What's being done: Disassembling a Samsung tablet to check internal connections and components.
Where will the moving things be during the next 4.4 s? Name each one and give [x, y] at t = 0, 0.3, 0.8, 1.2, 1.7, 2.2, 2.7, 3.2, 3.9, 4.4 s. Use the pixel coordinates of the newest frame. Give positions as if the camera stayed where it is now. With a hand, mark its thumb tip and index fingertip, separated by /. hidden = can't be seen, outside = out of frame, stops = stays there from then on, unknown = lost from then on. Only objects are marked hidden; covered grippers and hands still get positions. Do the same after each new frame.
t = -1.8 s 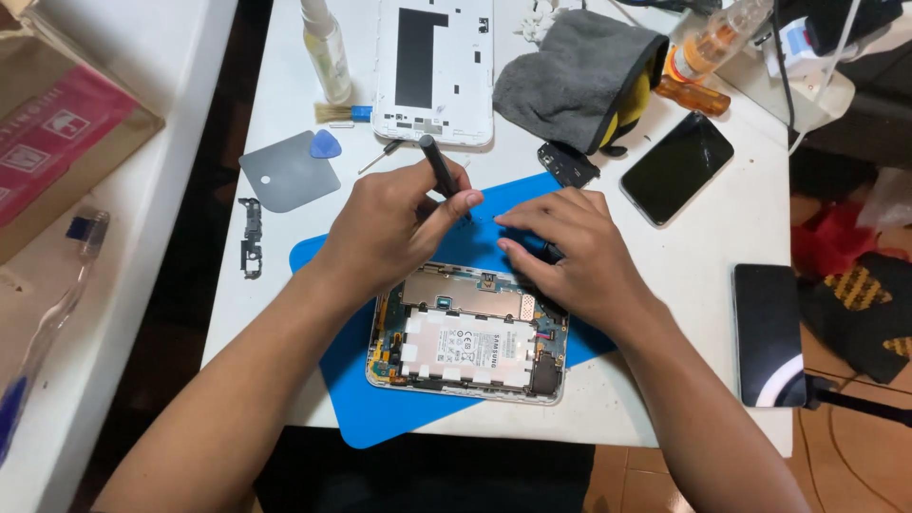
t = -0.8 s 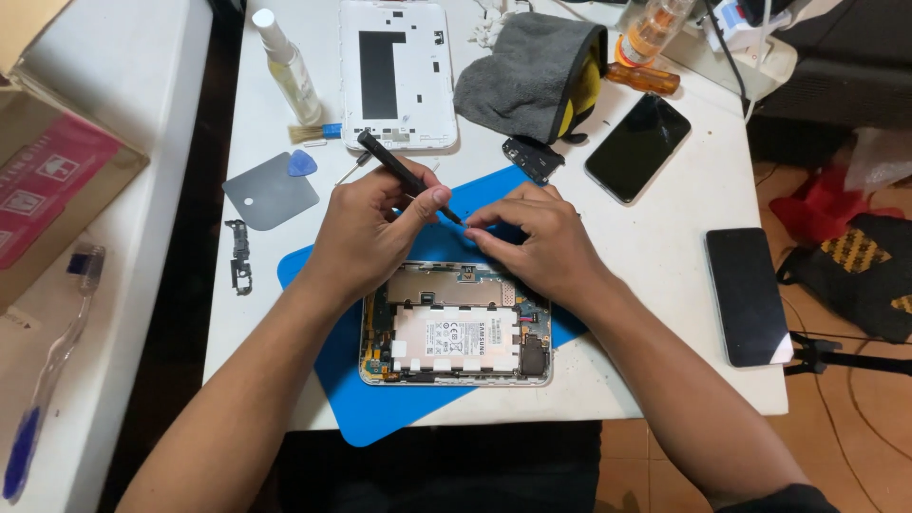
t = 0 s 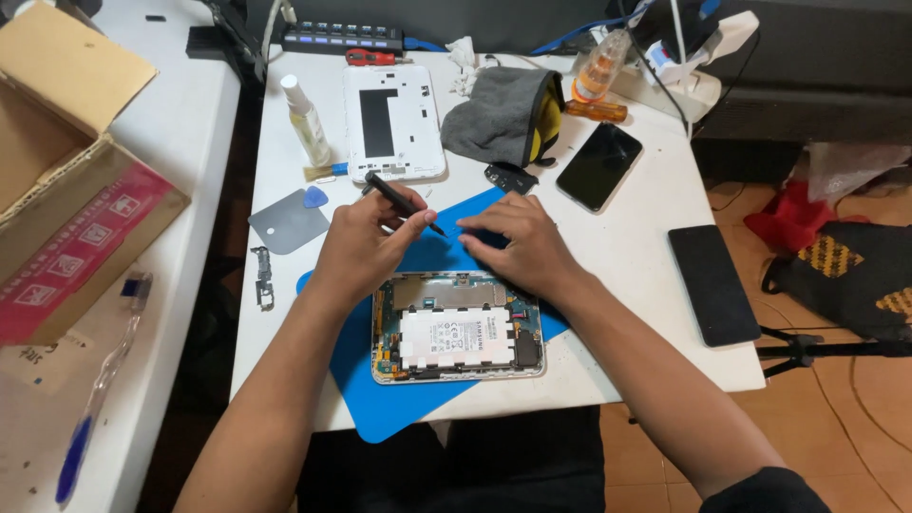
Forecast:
black precision screwdriver: [405, 204] [409, 209] [390, 195] [399, 193] [424, 215] [414, 208] [360, 189] [382, 201] [392, 206] [406, 218]
left hand: [430, 211]/[426, 202] [436, 219]/[433, 209] [420, 200]/[420, 207] [419, 205]/[424, 211] [439, 230]/[445, 229] [434, 214]/[439, 214] [381, 183]/[405, 204] [408, 195]/[411, 227] [420, 202]/[420, 215] [428, 206]/[425, 229]
right hand: [461, 238]/[457, 223] [457, 246]/[454, 235] [459, 241]/[463, 241] [462, 231]/[467, 230] [452, 238]/[449, 242] [461, 242]/[454, 242] [462, 259]/[448, 256] [465, 256]/[458, 247] [474, 245]/[478, 241] [459, 248]/[453, 245]

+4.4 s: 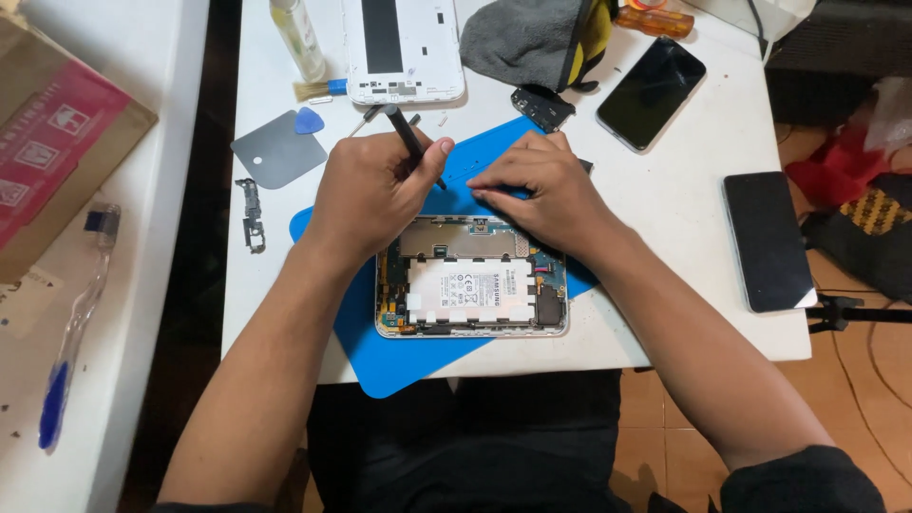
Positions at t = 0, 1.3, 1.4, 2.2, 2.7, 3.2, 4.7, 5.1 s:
black precision screwdriver: [416, 148] [412, 154] [418, 167] [419, 157] [411, 151] [412, 155] [427, 184] [426, 184]
left hand: [444, 133]/[439, 163] [451, 138]/[450, 153] [462, 150]/[466, 160] [457, 142]/[464, 155] [453, 139]/[467, 158] [458, 143]/[473, 164] [470, 182]/[476, 181] [469, 179]/[476, 178]
right hand: [478, 187]/[471, 184] [536, 141]/[526, 129] [528, 150]/[521, 137] [489, 172]/[484, 157] [492, 181]/[484, 163] [493, 177]/[487, 171] [482, 190]/[491, 193] [483, 190]/[489, 193]

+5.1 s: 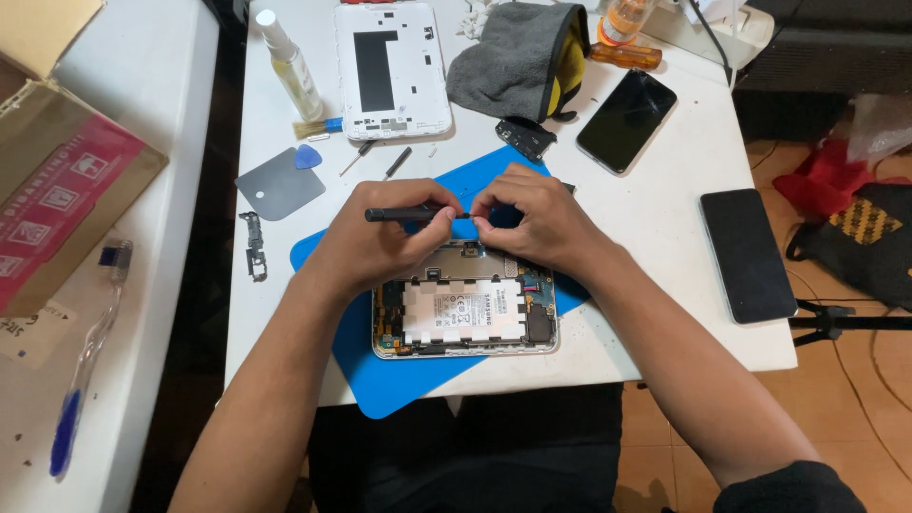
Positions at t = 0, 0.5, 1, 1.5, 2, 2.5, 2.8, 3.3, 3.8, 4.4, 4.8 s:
black precision screwdriver: [416, 214] [410, 215] [414, 205] [411, 168] [457, 214] [477, 247] [484, 250] [502, 247] [515, 255] stops
left hand: [455, 208]/[462, 207] [451, 206]/[461, 204] [456, 213]/[462, 203] [455, 195]/[441, 167] [493, 238]/[482, 183] [502, 269]/[499, 210] [505, 273]/[508, 212] [509, 276]/[514, 214] [506, 274]/[507, 244] [501, 276]/[511, 265] [512, 267]/[527, 257]
right hand: [471, 217]/[476, 219] [475, 206]/[479, 209] [475, 205]/[475, 205] [476, 220]/[470, 201] [505, 192]/[506, 194] [501, 195]/[500, 196] [500, 193]/[497, 192] [526, 195]/[495, 175] [492, 266]/[507, 223] [528, 253]/[503, 238] [521, 256]/[512, 239]

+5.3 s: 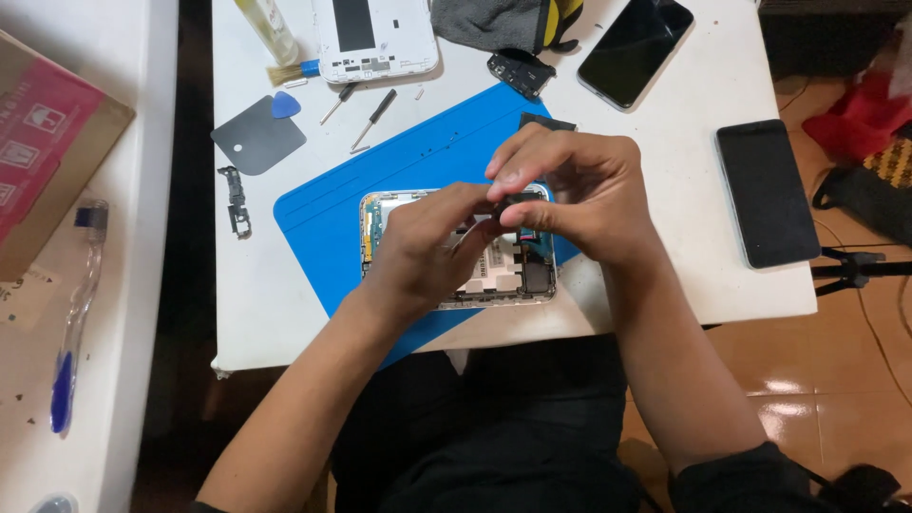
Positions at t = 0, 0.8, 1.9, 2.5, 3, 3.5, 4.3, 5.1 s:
left hand: [499, 222]/[508, 203] [500, 214]/[519, 184] [498, 217]/[501, 192] [495, 221]/[512, 198] [495, 224]/[513, 194] [496, 226]/[514, 201] [498, 231]/[511, 199] [494, 234]/[508, 206]
right hand: [501, 218]/[502, 187] [507, 191]/[507, 174] [498, 201]/[498, 171] [518, 199]/[507, 172] [512, 194]/[504, 161] [507, 203]/[507, 163] [499, 215]/[505, 187] [488, 217]/[487, 192]

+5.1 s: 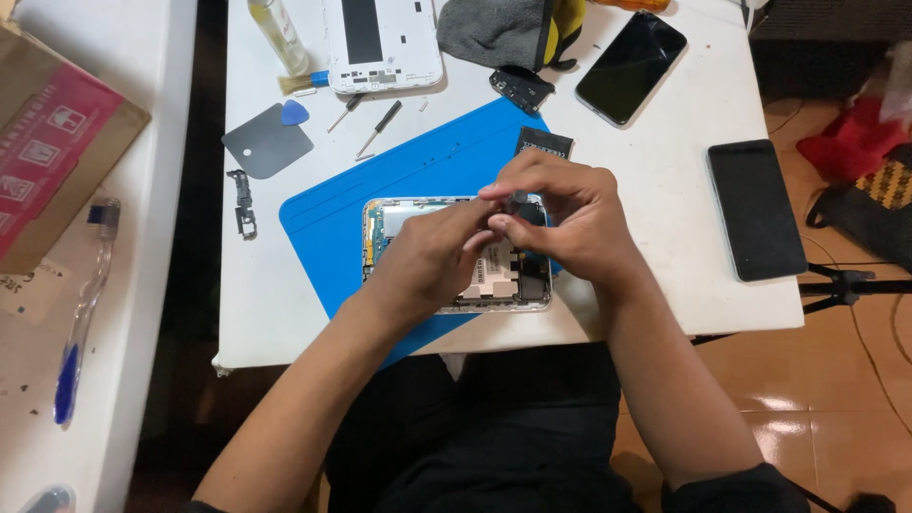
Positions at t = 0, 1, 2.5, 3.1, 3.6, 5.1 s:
black precision screwdriver: [502, 214] [510, 211] [363, 77] [349, 77] [362, 91] [394, 112]
left hand: [491, 241]/[505, 214] [484, 240]/[499, 220] [398, 99]/[391, 81] [386, 94]/[385, 89] [397, 105]/[398, 99] [425, 114]/[435, 114]
right hand: [485, 223]/[485, 200] [465, 238]/[468, 195] [479, 139]/[474, 134] [474, 197]/[471, 188] [468, 212]/[468, 205] [478, 149]/[468, 145]

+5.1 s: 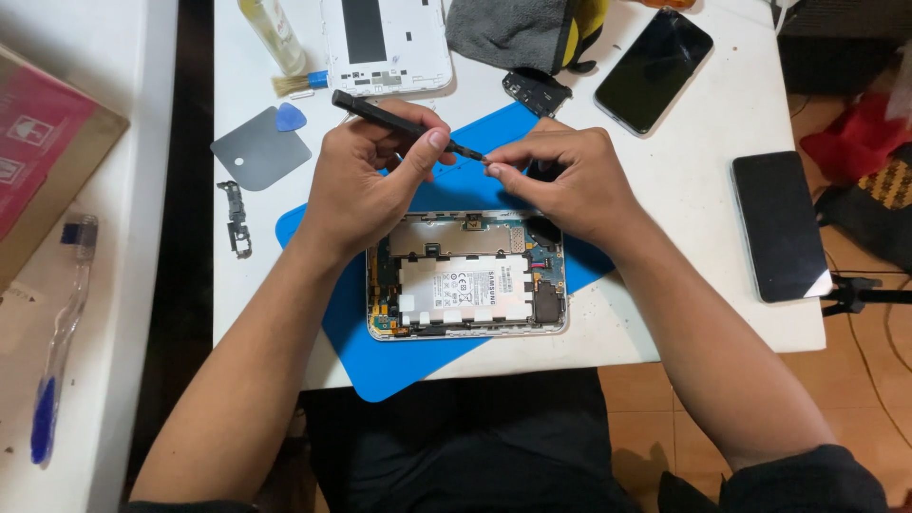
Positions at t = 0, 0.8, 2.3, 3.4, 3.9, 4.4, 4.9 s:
black precision screwdriver: [408, 128] [416, 134] [418, 140] [423, 177] [421, 161] [397, 121] [508, 188]
left hand: [443, 132]/[452, 130] [444, 133]/[467, 113] [450, 149]/[466, 130] [453, 208]/[452, 210] [451, 193]/[442, 192] [434, 152]/[415, 101] [521, 214]/[521, 153]
right hand: [495, 165]/[485, 160] [515, 140]/[506, 127] [511, 147]/[504, 142] [495, 168]/[485, 166] [483, 194]/[478, 187] [508, 201]/[498, 189] [526, 144]/[516, 157]

